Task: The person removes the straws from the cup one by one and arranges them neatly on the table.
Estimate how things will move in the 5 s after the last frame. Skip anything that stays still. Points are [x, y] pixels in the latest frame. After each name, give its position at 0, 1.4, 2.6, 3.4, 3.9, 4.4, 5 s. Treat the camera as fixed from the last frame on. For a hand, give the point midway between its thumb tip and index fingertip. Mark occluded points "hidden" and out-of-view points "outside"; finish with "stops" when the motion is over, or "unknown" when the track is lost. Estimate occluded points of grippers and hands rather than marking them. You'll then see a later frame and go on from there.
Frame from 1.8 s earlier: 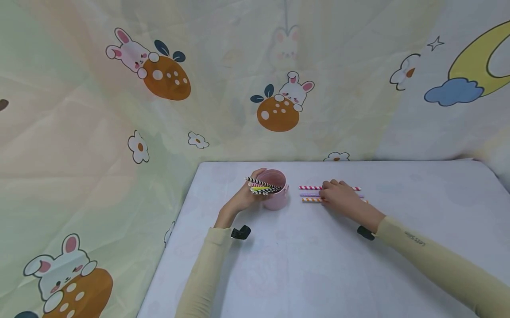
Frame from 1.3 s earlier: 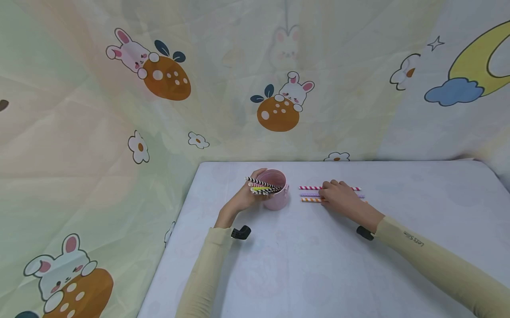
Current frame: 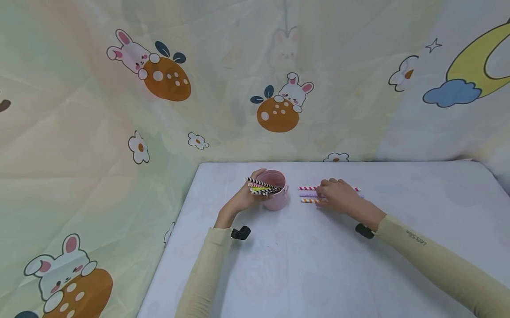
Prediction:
black and white striped straw: [263, 184] [263, 184] [263, 184] [257, 183] [257, 183] [258, 181] [265, 172]
right hand: [320, 201] [295, 173] [267, 183] [262, 186] [262, 186] [263, 185] [268, 178]

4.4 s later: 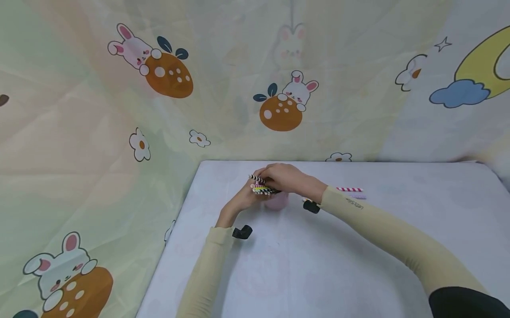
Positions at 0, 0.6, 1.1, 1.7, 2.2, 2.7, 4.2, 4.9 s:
black and white striped straw: [261, 180] [267, 172] [277, 165] [299, 154] [323, 166] [335, 187] [329, 207] [329, 208]
right hand: [265, 185] [271, 178] [280, 169] [300, 163] [327, 174] [338, 192] [339, 209] [340, 209]

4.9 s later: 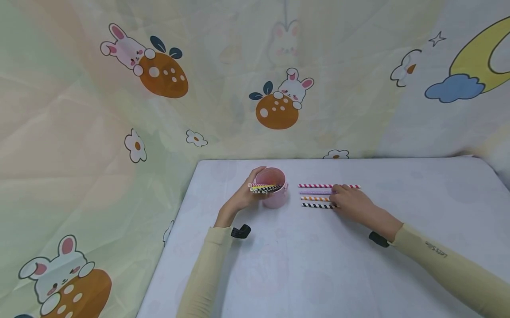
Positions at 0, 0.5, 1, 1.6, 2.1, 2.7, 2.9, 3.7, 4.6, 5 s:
right hand: [337, 206] [337, 209] [334, 207] [329, 196] [327, 182] [316, 175] [310, 173] [283, 177] [262, 186] [262, 186]

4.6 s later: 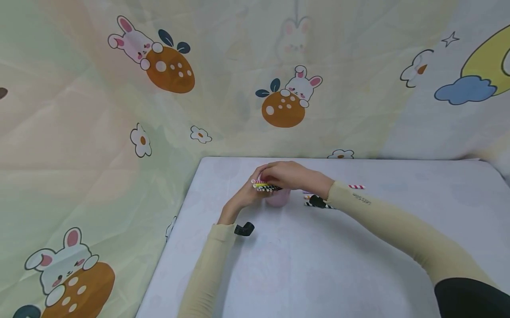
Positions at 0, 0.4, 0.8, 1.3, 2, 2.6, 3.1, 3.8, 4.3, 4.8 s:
pink and white striped straw: [259, 181] [259, 179] [259, 178] [259, 179] [263, 177] [274, 165] [290, 154] [313, 163] [324, 185] [329, 200]
right hand: [267, 184] [266, 184] [265, 182] [265, 184] [267, 182] [276, 172] [291, 164] [317, 171] [330, 192] [338, 209]

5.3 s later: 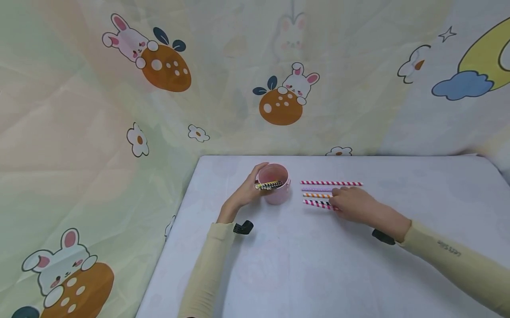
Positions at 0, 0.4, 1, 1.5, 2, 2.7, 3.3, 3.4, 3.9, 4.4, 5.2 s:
right hand: [338, 212] [337, 212] [338, 211] [339, 212] [339, 212] [335, 210] [328, 186] [325, 182] [312, 169] [299, 169] [271, 180]

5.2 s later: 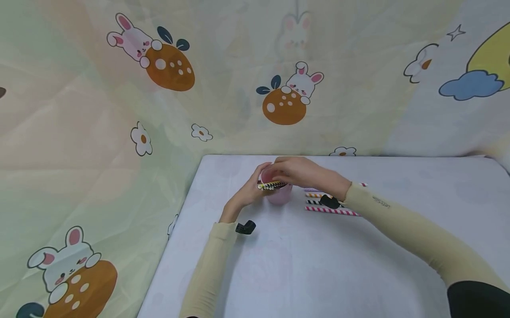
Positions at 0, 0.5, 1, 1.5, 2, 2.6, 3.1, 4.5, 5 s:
yellow straw: [269, 184] [269, 184] [262, 180] [263, 178] [263, 177] [264, 175] [267, 167] [312, 158] [330, 189]
right hand: [273, 180] [270, 182] [268, 183] [268, 181] [267, 182] [268, 180] [272, 174] [316, 170] [338, 199]

